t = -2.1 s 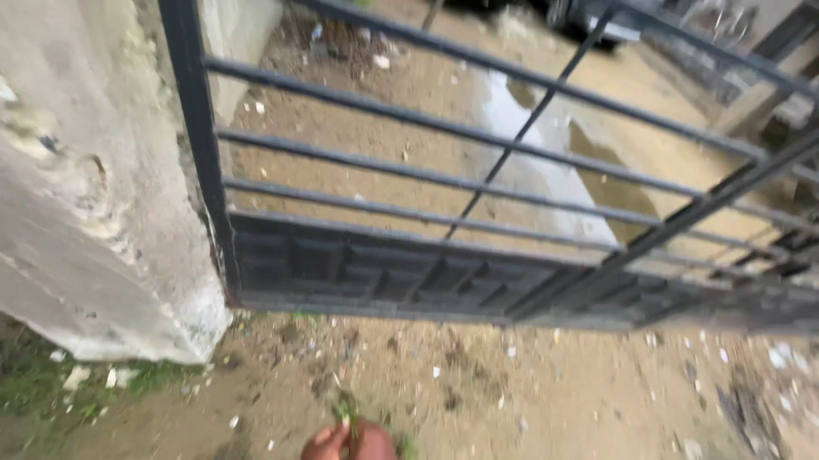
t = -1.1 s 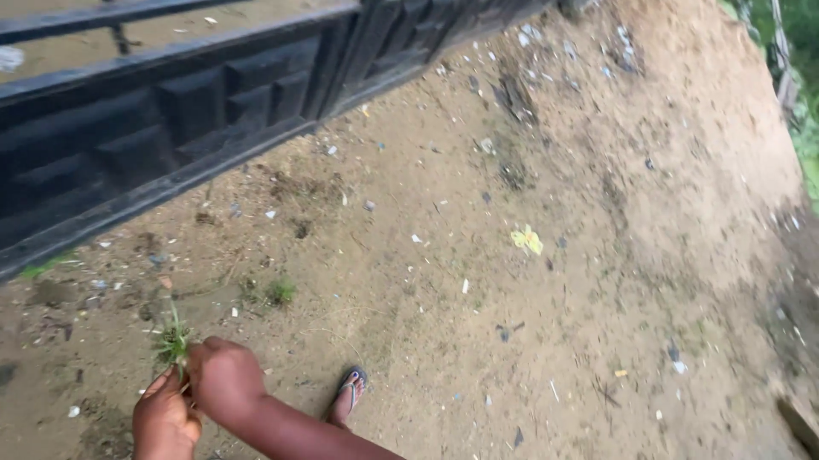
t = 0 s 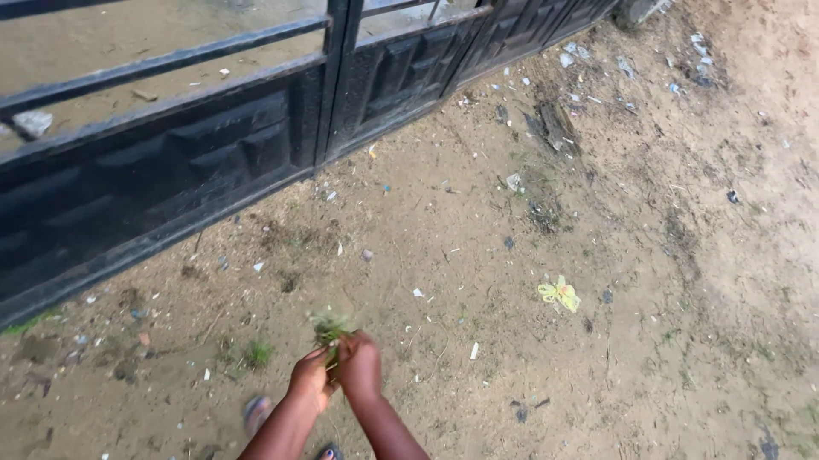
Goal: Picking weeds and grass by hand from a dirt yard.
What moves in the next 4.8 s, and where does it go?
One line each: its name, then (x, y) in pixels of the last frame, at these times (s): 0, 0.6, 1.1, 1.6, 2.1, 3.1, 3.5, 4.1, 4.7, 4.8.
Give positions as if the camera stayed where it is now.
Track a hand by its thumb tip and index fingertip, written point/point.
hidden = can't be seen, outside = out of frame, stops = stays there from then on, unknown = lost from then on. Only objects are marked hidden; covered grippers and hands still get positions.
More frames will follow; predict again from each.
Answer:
green grass bunch: (330, 335) (289, 198) (393, 163) hidden hidden hidden hidden hidden hidden hidden
small bunch of weeds with muddy roots: hidden hidden hidden (539, 239) (539, 239) (540, 238) (532, 252) (551, 247) (557, 239) (556, 238)
left hand: (330, 345)/(336, 343) (272, 222)/(291, 222) (454, 172)/(453, 173) (538, 130)/(539, 137) (565, 152)/(562, 155) (545, 209)/(534, 213) (546, 215)/(535, 220) (551, 225)/(541, 229) stops
right hand: (342, 340)/(342, 342) (399, 241)/(399, 236) (584, 235)/(586, 228) (635, 176)/(636, 171) (605, 211)/(603, 213) (533, 246)/(536, 248) (529, 261)/(527, 264) (549, 259)/(550, 263) (553, 249)/(554, 254) (552, 249)/(554, 253)

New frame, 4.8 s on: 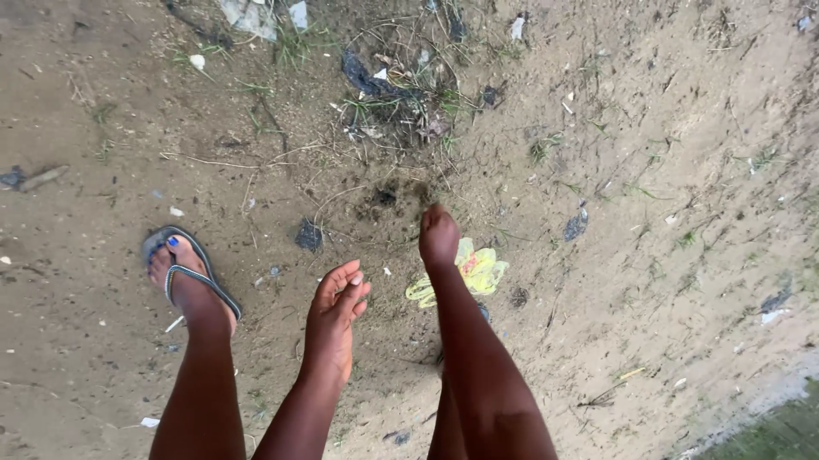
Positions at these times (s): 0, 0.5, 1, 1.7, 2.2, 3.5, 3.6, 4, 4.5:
small bunch of weeds with muddy roots: (424, 198) (437, 196) (401, 176) (261, 198) (278, 165) (318, 172) (322, 176) (320, 202) (337, 209)
dry pale twig: hidden hidden hidden hidden hidden (414, 156) (422, 155) (398, 173) (333, 150)
left hand: (357, 280)/(356, 265) (350, 279)/(350, 263) (346, 277)/(349, 260) (279, 236)/(311, 240) (299, 185)/(316, 183) (335, 202)/(346, 198) (336, 204)/(346, 201) (335, 227)/(345, 224) (353, 232)/(363, 229)
right hand: (426, 210)/(431, 216) (445, 203)/(447, 209) (418, 187)/(418, 193) (296, 222)/(294, 238) (332, 205)/(331, 197) (427, 151)/(430, 160) (432, 162)/(433, 175) (434, 155)/(436, 173) (401, 190)/(394, 207)

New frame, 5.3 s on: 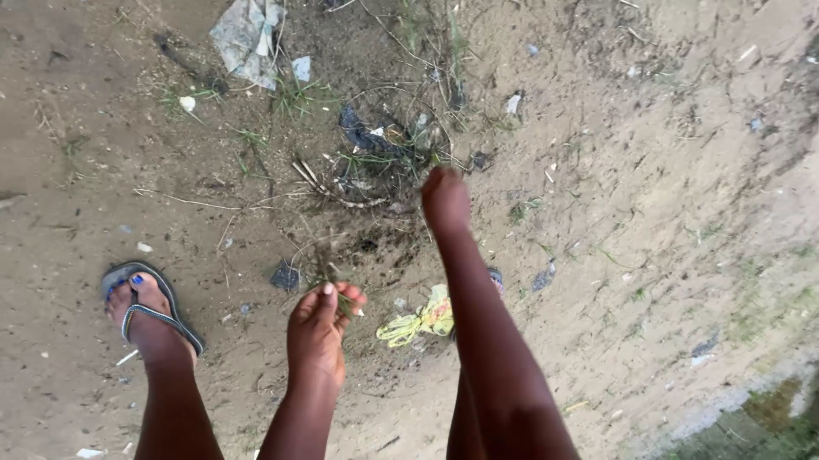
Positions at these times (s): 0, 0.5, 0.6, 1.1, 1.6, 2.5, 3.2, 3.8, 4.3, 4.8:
small bunch of weeds with muddy roots: (325, 266) (321, 267) (325, 262) (324, 271) (305, 277) (163, 269) (179, 265) (158, 263) (120, 268) (67, 272)
left hand: (327, 288)/(340, 292) (326, 290)/(340, 289) (327, 288)/(341, 287) (320, 291)/(331, 288) (304, 294)/(317, 291) (166, 297)/(185, 294) (176, 288)/(199, 286) (160, 284)/(185, 281) (121, 292)/(146, 286) (69, 300)/(98, 289)
right hand: (427, 182)/(429, 191) (426, 160)/(425, 161) (428, 170)/(432, 172) (415, 232)/(412, 244) (315, 305)/(323, 306) (306, 109)/(314, 106) (254, 127)/(280, 143) (306, 166)/(310, 163) (209, 125)/(199, 105) (243, 135)/(253, 132)

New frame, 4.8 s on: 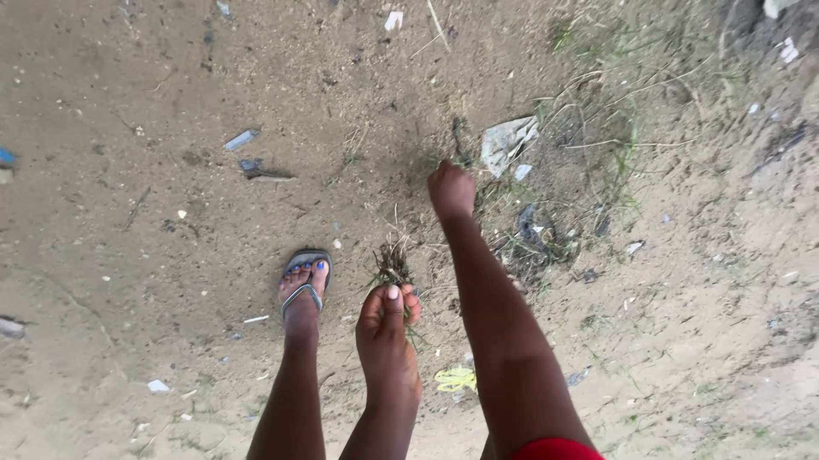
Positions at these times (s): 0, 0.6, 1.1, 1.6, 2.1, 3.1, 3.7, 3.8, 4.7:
small bunch of weeds with muddy roots: (392, 270) (427, 280) (453, 288) (459, 293) (453, 281) (452, 268) (672, 298) (652, 291) (569, 218)
bunch of long grass with roots: hidden hidden hidden hidden hidden (586, 195) (586, 195) (586, 195) (575, 208)
left hand: (391, 291)/(404, 289) (422, 299)/(433, 299) (445, 307)/(454, 309) (450, 311)/(462, 312) (447, 300)/(457, 305) (453, 298)/(460, 294) (659, 323)/(655, 326) (648, 300)/(643, 307) (557, 236)/(555, 242)
right hand: (439, 183)/(444, 183) (507, 189)/(515, 178) (484, 210)/(486, 207) (491, 184)/(499, 187) (501, 232)/(498, 235) (512, 288)/(507, 303) (782, 290)/(785, 276) (742, 271)/(739, 258) (583, 210)/(579, 213)

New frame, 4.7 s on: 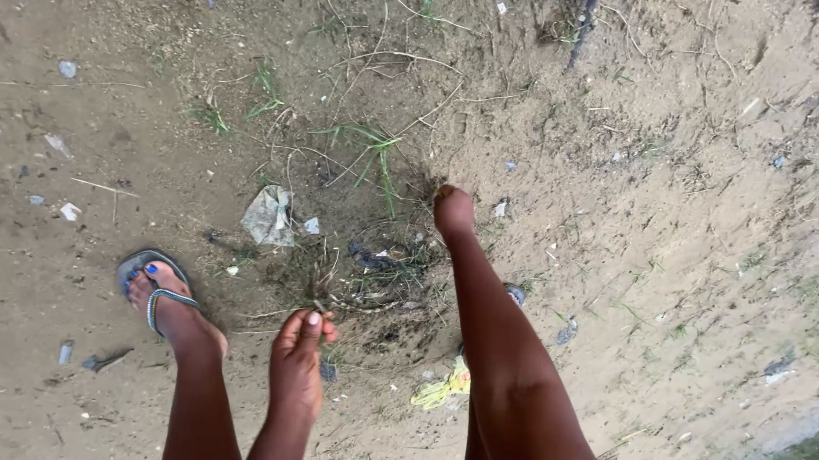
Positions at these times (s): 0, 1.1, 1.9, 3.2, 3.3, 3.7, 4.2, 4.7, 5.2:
small bunch of weeds with muddy roots: (314, 291) (308, 266) stops
bunch of long grass with roots: (435, 192) (444, 204) (419, 192) (408, 218) (425, 207) (495, 208) (447, 193) (418, 202) (409, 222)
left hand: (312, 314)/(324, 314) (419, 176)/(416, 176) (377, 177)/(372, 195) (407, 244)/(395, 244) (406, 200)/(391, 204) (384, 155)/(380, 159) (397, 155)/(388, 164) (408, 207)/(408, 214) (405, 268)/(402, 257)
right hand: (435, 196)/(437, 198) (466, 198)/(461, 201) (440, 195)/(426, 201) (418, 230)/(412, 236) (441, 226)/(436, 231) (509, 215)/(496, 223) (460, 196)/(453, 203) (423, 208)/(413, 220) (404, 231)/(402, 245)

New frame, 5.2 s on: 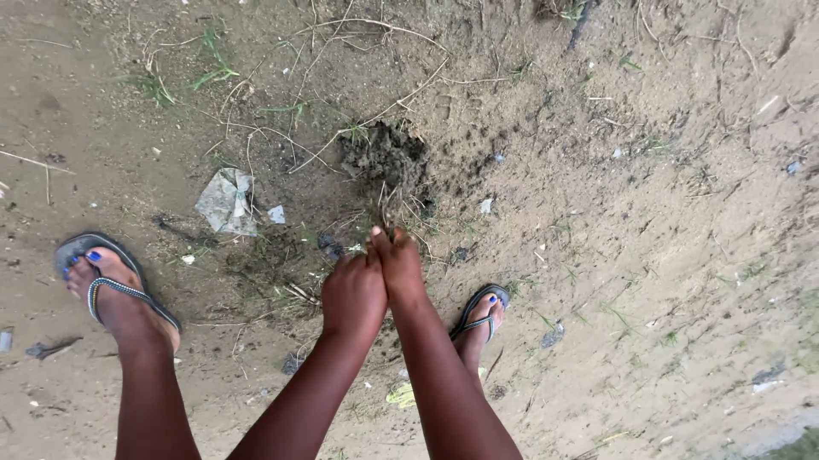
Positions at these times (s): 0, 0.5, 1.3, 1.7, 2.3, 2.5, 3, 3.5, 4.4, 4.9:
bunch of long grass with roots: (384, 217) (401, 158) (136, 246) (94, 270) (64, 263) (65, 259) (119, 259) (141, 262) (132, 254) (178, 269)
left hand: (373, 269)/(371, 256) (334, 386)/(320, 336) (126, 286)/(182, 272) (87, 289)/(126, 291) (54, 295)/(98, 294) (55, 291)/(105, 292) (119, 281)/(159, 289) (153, 286)/(183, 281) (134, 281)/(165, 291) (196, 290)/(223, 295)
right hand: (377, 227)/(375, 242) (412, 175)/(419, 190) (139, 266)/(155, 283) (145, 239)/(164, 251) (186, 106)/(182, 94) (176, 100)/(181, 92) (233, 141)/(239, 151) (144, 298)/(141, 281) (281, 89)/(285, 94) (196, 255)/(196, 261)

